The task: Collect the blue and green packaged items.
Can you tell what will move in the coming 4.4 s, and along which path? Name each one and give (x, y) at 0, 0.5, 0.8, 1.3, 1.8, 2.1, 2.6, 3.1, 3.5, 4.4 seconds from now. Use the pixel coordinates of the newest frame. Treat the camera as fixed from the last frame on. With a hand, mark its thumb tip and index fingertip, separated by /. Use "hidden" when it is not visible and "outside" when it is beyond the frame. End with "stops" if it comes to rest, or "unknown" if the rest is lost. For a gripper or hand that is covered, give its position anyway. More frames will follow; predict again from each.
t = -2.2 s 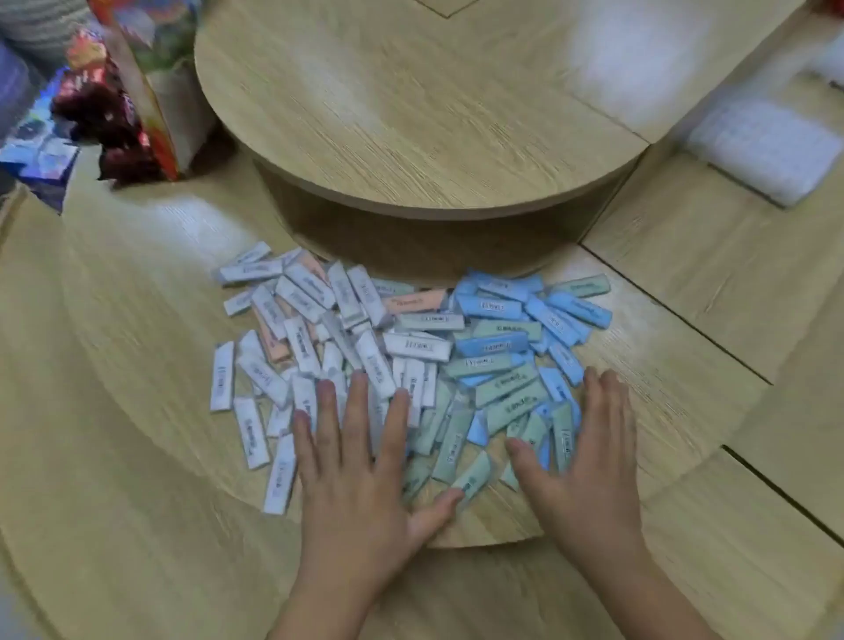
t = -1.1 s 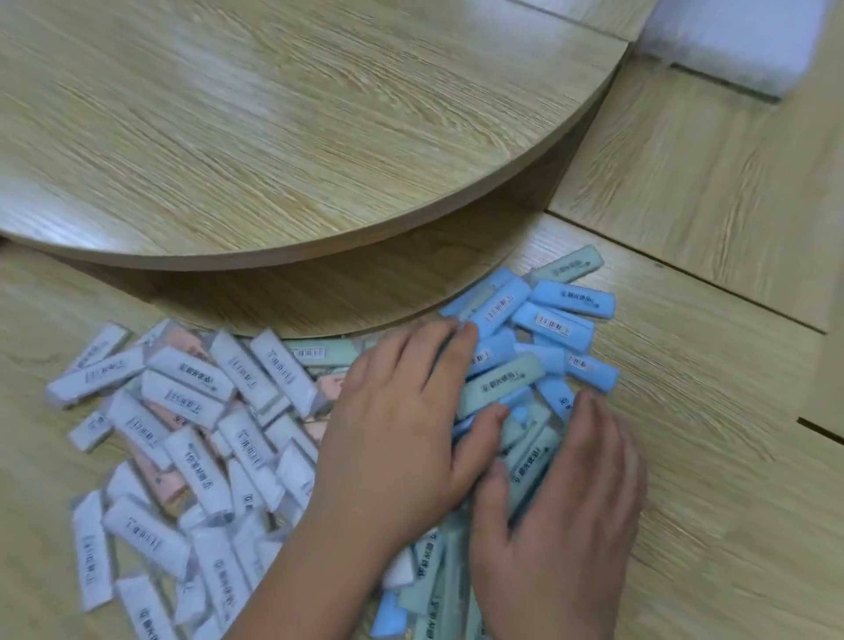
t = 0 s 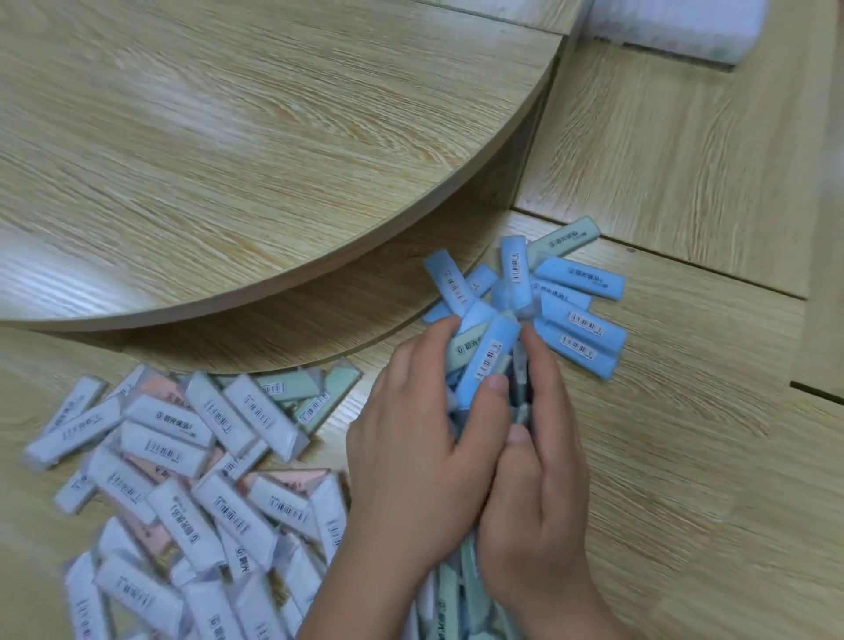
bunch of blue and green erasers: (485, 359) (476, 333) (487, 308) (532, 247) (651, 211) outside outside outside outside (641, 36)
left hand: (499, 383)/(474, 312) (486, 358)/(474, 296) (485, 336)/(478, 269) (537, 273)/(523, 222) (689, 234)/(655, 187) outside outside outside outside (691, 2)/(628, 21)
right hand: (516, 420)/(532, 331) (510, 372)/(507, 293) (510, 337)/(503, 271) (571, 282)/(559, 212) (724, 245)/(686, 170) outside outside outside outside outside

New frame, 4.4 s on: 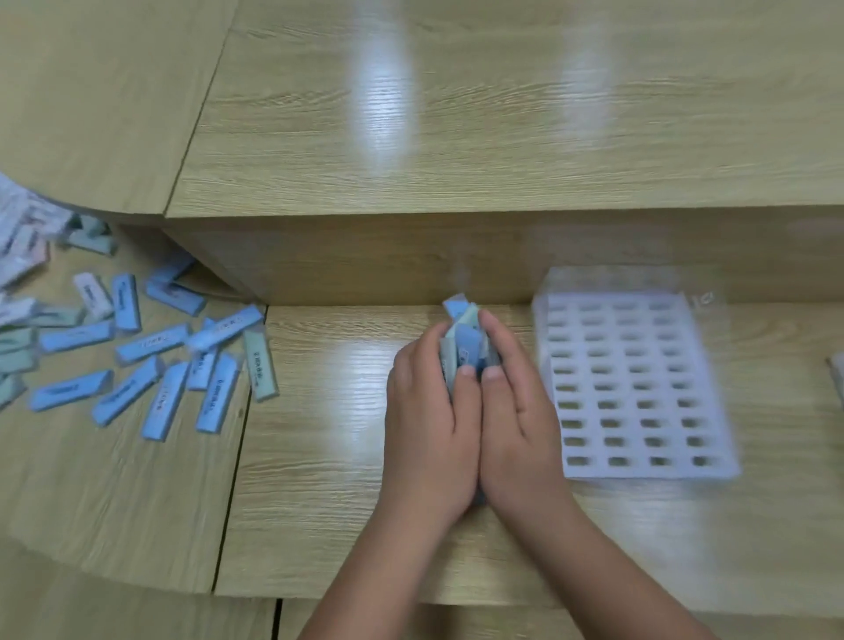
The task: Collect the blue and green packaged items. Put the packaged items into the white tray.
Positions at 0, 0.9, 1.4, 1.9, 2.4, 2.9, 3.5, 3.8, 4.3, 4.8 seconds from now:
bunch of blue and green erasers: (467, 346) (585, 394) stops
green wrapped eraser: hidden (652, 351) (664, 447) (658, 435) outside outside outside outside outside outside
green wrapped eraser: hidden (586, 404) (586, 404) (547, 437) (602, 391) outside outside outside outside outside
left hand: (468, 364)/(455, 320) (543, 347)/(556, 302) (571, 450)/(492, 388) (549, 447)/(508, 381) (574, 374)/(568, 384) outside outside outside outside outside
right hand: (493, 360)/(485, 308) (648, 362)/(639, 297) (651, 491)/(673, 431) (653, 457)/(669, 454) (842, 478)/outside outside outside outside outside outside

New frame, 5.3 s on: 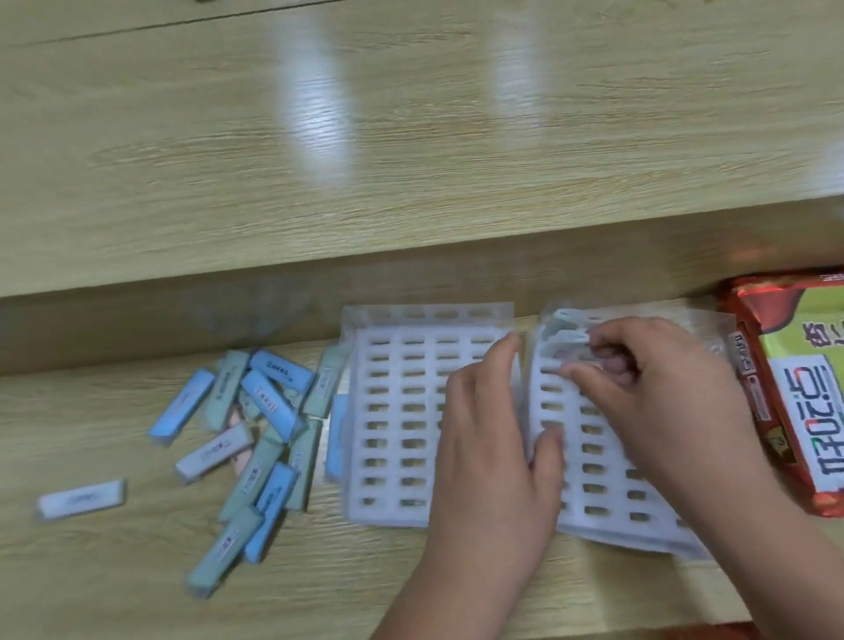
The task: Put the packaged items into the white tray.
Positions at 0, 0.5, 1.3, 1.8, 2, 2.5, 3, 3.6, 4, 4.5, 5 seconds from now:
blue wrapped eraser: (272, 404) (272, 404) (256, 407) (380, 415) (648, 400) (714, 336) (701, 332) (691, 325) stops
blue wrapped eraser: (282, 371) (282, 371) (268, 364) (238, 360) (332, 343) (691, 331) (685, 335) (705, 343) (689, 353) (729, 345) (740, 332)
white slotted tray: (626, 433) (626, 433) (626, 433) (626, 433) (626, 433) (626, 433) (626, 433) (626, 433) (626, 433) (642, 418) (638, 422)
left hand: (567, 418)/(542, 334) (174, 489)/(155, 451) (228, 397)/(247, 352) (237, 366)/(254, 346) (336, 355)/(344, 352) (693, 343)/(722, 318) (685, 339)/(700, 322) (624, 345)/(650, 306) (531, 375)/(557, 356) (664, 471)/(666, 418) (708, 338)/(673, 329)
right hand: (561, 363)/(582, 344) (236, 448)/(255, 422) (248, 425)/(258, 406) (397, 437)/(398, 390) (687, 386)/(669, 346) (744, 341)/(750, 318) (735, 328)/(719, 319) (734, 335)/(725, 312) (740, 344)/(731, 331) (762, 347)/(752, 329) (806, 333)/(799, 329)

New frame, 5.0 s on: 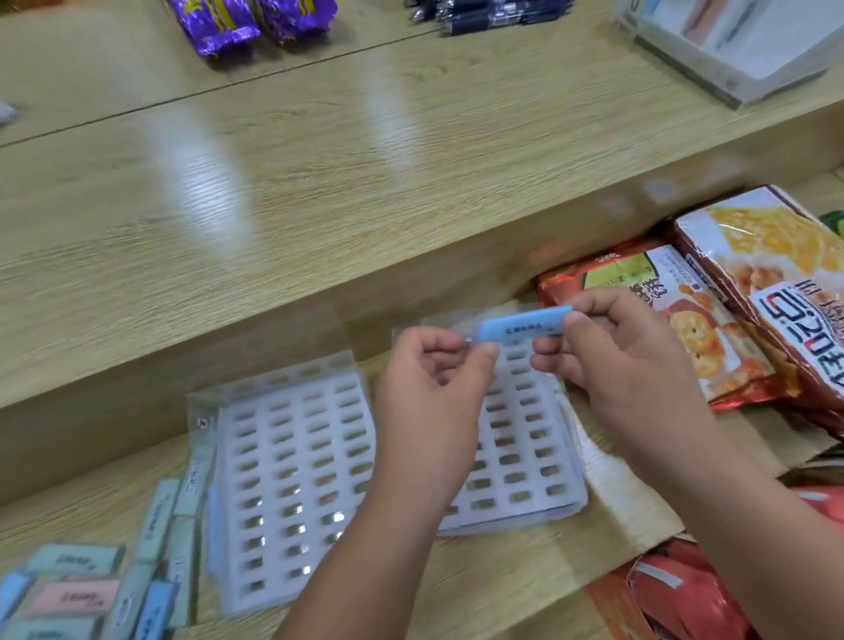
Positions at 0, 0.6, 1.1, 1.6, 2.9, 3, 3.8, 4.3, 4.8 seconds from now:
blue wrapped eraser: (524, 326) (510, 318) (523, 335) (520, 348) (518, 322) stops
green wrapped eraser: outside outside outside outside outside outside outside (339, 413) (413, 384)
green wrapped eraser: (183, 567) (183, 567) (183, 567) (183, 567) (183, 567) (166, 559) (91, 582) (485, 357) (460, 343)
left hand: (496, 339)/(473, 337) (498, 316)/(466, 265) (421, 417)/(429, 388) (383, 439)/(427, 402) outside outside outside (325, 414)/(332, 366) (411, 378)/(409, 348)
right hand: (568, 314)/(560, 313) (517, 330)/(496, 277) (538, 330)/(532, 311) (548, 349)/(533, 338) outside/(188, 575) outside/(167, 582) (91, 633)/(79, 622) (474, 385)/(467, 387) (453, 354)/(451, 359)

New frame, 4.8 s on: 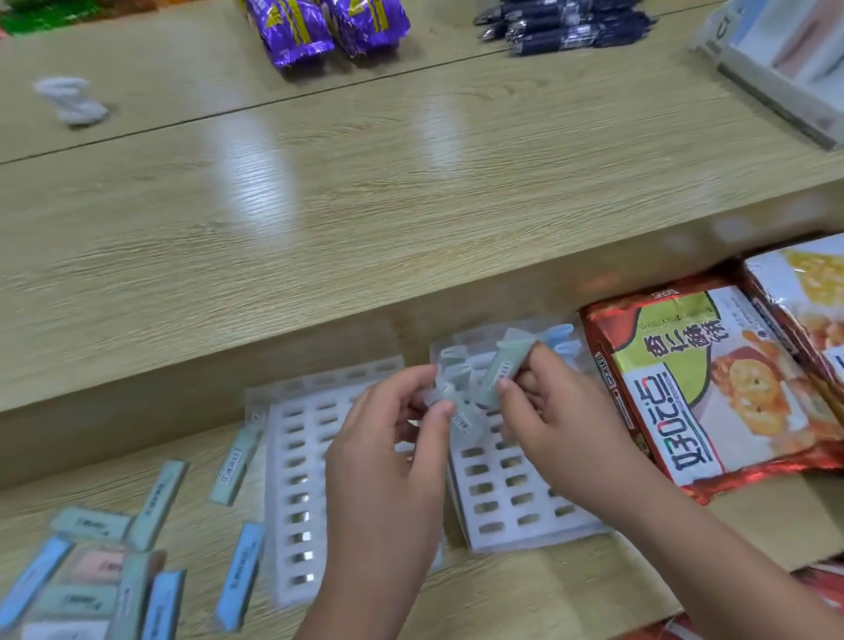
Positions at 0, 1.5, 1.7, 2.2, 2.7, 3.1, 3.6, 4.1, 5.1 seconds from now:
green wrapped eraser: (502, 369) (461, 393) stops
green wrapped eraser: (133, 594) (133, 594) (133, 594) (148, 526) (234, 498) (538, 409) (494, 411) (482, 429) (470, 429)
green wrapped eraser: (74, 600) (74, 600) (74, 600) (100, 586) (90, 561) (383, 479) (469, 440) (482, 450) (475, 447)
blue wrapped eraser: (240, 575) (240, 575) (240, 575) (240, 575) (240, 575) (240, 575) (240, 575) (240, 575) (218, 563)
left hand: (453, 404)/(456, 375) (99, 553)/(118, 521) outside (83, 617)/(85, 561) (88, 555)/(96, 523) (387, 491)/(376, 477) (469, 448)/(466, 426) (487, 459)/(471, 425) outside/(149, 635)
right hand: (495, 380)/(493, 385) (214, 543)/(207, 527) (39, 617)/(91, 566) (117, 539)/(144, 529) (224, 502)/(200, 479) (542, 418)/(567, 400) (500, 417)/(490, 398) (491, 439)/(483, 404) (183, 637)/(223, 559)

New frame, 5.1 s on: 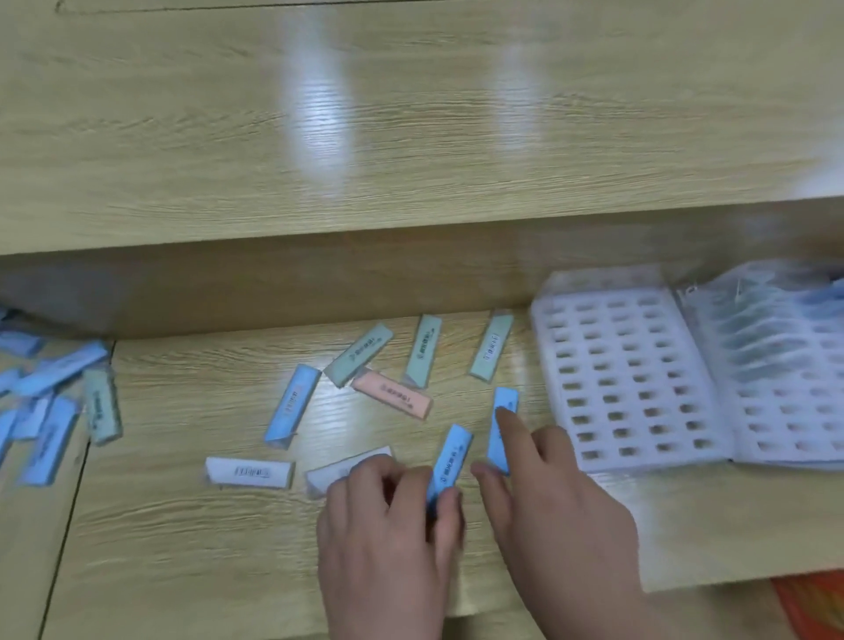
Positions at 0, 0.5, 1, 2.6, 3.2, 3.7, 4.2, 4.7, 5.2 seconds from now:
blue wrapped eraser: (448, 463) (399, 428) (811, 343) outside stops
blue wrapped eraser: (502, 428) (485, 436) outside outside stops
green wrapped eraser: (423, 350) (423, 350) (423, 350) (423, 350) (428, 333) (408, 346) (710, 358) (828, 386) (805, 412)
green wrapped eraser: (492, 346) (492, 346) (492, 346) (492, 346) (495, 332) (465, 367) outside (838, 375) (770, 389)
left hand: (454, 493)/(429, 479) (408, 440)/(391, 420) (806, 339)/outside outside (432, 344)/(412, 340) (412, 340)/(412, 336) (700, 372)/(737, 349) outside (815, 417)/(798, 408)
right hand: (470, 485)/(493, 428) (497, 464)/(503, 455) outside unknown

